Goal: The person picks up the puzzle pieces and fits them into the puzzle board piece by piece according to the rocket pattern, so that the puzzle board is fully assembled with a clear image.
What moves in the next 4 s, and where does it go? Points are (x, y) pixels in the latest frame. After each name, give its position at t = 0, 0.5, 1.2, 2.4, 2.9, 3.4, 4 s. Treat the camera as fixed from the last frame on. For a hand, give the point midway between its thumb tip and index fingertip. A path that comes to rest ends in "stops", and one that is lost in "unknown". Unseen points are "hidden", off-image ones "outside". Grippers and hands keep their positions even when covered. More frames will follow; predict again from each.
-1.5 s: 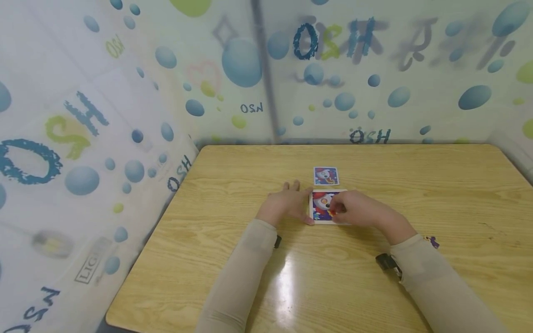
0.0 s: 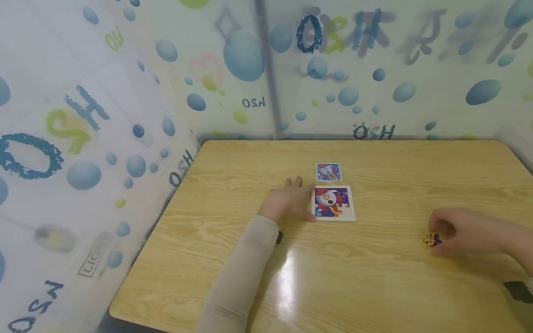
purple and yellow corner jigsaw piece: (432, 240) (423, 230) (391, 219) (363, 205) (347, 209) stops
right hand: (425, 241) (416, 233) (385, 218) (358, 208) (343, 212) (339, 212) (338, 212)

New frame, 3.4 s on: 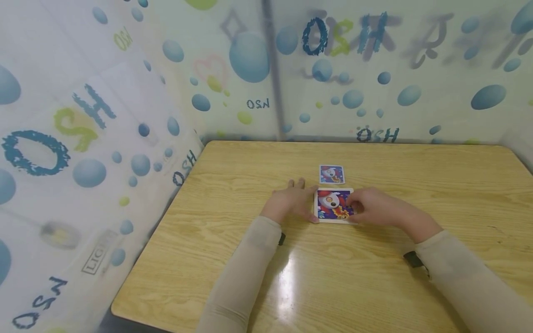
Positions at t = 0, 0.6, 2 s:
right hand: (342, 214) (341, 215) (346, 203)

